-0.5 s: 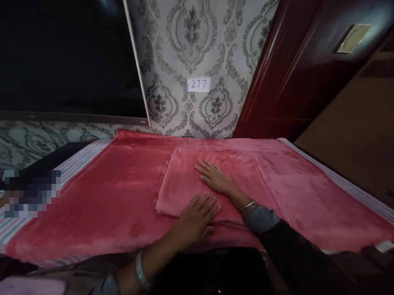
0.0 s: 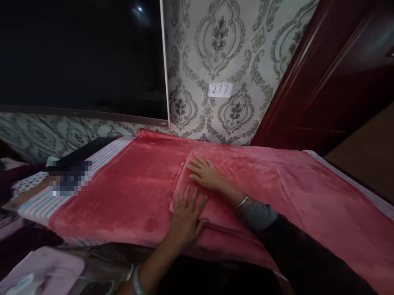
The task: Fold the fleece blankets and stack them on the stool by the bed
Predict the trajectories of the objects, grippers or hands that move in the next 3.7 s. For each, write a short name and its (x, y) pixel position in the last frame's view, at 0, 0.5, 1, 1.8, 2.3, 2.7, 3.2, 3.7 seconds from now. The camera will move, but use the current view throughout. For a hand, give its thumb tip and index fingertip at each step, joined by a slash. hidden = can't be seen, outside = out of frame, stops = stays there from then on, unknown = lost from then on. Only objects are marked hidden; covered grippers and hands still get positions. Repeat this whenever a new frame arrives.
folded pink fleece blanket: (231, 188) (231, 188) (231, 188) (229, 188) (226, 189) (225, 186) (214, 185) (215, 185)
left hand: (203, 217)/(207, 197) (194, 224)/(203, 207) (180, 209)/(179, 199) (191, 183)/(184, 174) (185, 179)/(183, 174) (193, 164)/(188, 149) (191, 168)/(189, 155) (198, 177)/(199, 165)
right hand: (191, 177)/(186, 167) (185, 180)/(182, 170) (191, 216)/(182, 198) (285, 206)/(281, 193) (285, 199)/(281, 190) (276, 182)/(272, 166) (266, 188)/(260, 182) unknown

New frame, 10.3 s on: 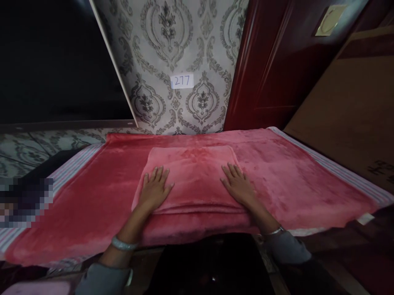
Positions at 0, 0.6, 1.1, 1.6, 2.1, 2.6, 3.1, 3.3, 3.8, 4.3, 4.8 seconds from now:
left hand: (171, 183)/(168, 170) (185, 181)/(183, 169) (197, 195)/(195, 180) (158, 206)/(157, 192) (198, 186)/(199, 173) (200, 189)/(200, 175) (190, 168)/(195, 166) (184, 150)/(182, 147) (183, 155)/(182, 146) (182, 155)/(178, 150) (165, 159)/(160, 152)
right hand: (222, 179)/(222, 167) (212, 176)/(211, 165) (207, 188)/(207, 174) (243, 193)/(242, 182) (202, 177)/(197, 166) (197, 166)/(193, 156) (193, 166)/(192, 155) unknown

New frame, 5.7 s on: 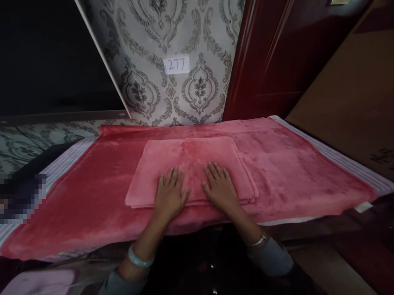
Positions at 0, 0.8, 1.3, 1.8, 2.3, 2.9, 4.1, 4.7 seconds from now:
left hand: (185, 188)/(182, 172) (141, 202)/(133, 181) (132, 200)/(132, 184) (133, 203)/(134, 186) (126, 194)/(129, 181) (160, 188)/(157, 173) (194, 200)/(196, 182) (175, 178)/(184, 168)
right hand: (205, 182)/(205, 168) (247, 197)/(246, 177) (252, 197)/(244, 180) (251, 196)/(246, 181) (252, 184)/(247, 171) (219, 182)/(220, 167) (207, 186)/(203, 173) (182, 192)/(176, 177)

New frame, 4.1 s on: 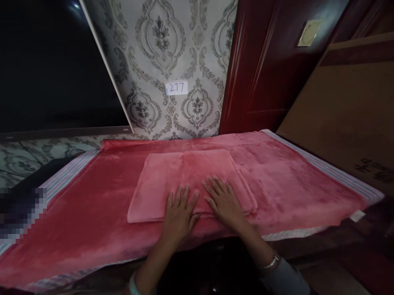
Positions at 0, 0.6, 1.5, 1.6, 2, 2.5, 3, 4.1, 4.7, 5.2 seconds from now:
left hand: (195, 213)/(197, 194) (178, 190)/(185, 180) (192, 164)/(195, 156) (200, 160)/(204, 154) unknown
right hand: (208, 198)/(203, 185) (183, 205)/(177, 190) (197, 197)/(190, 186) (200, 187)/(194, 176) (204, 197)/(198, 184) (215, 183)/(209, 173) (217, 205)/(211, 189) (170, 219)/(162, 203) (155, 212)/(149, 196) (146, 230)/(137, 212)

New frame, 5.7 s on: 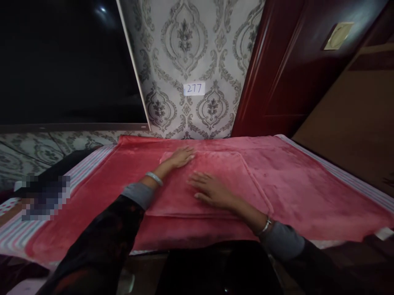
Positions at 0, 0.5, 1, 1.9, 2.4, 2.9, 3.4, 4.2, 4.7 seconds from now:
folded pink fleece blanket: (204, 181) (204, 181) (204, 181) (204, 181) (206, 180) (215, 167) (206, 187) (204, 192) (204, 192)
left hand: (192, 157)/(196, 152) (204, 163)/(207, 157) (222, 160)/(226, 154) (197, 189)/(201, 175) (158, 210)/(163, 192) (147, 169)/(149, 161) (164, 145)/(162, 144) (189, 166)/(186, 157) (184, 159)/(183, 152)
right hand: (192, 199)/(185, 185) (202, 213)/(193, 196) (221, 187)/(215, 174) (248, 213)/(242, 195) (256, 213)/(248, 194) (285, 165)/(278, 157) (249, 139)/(246, 137) (213, 168)/(211, 160) (211, 168)/(208, 158)

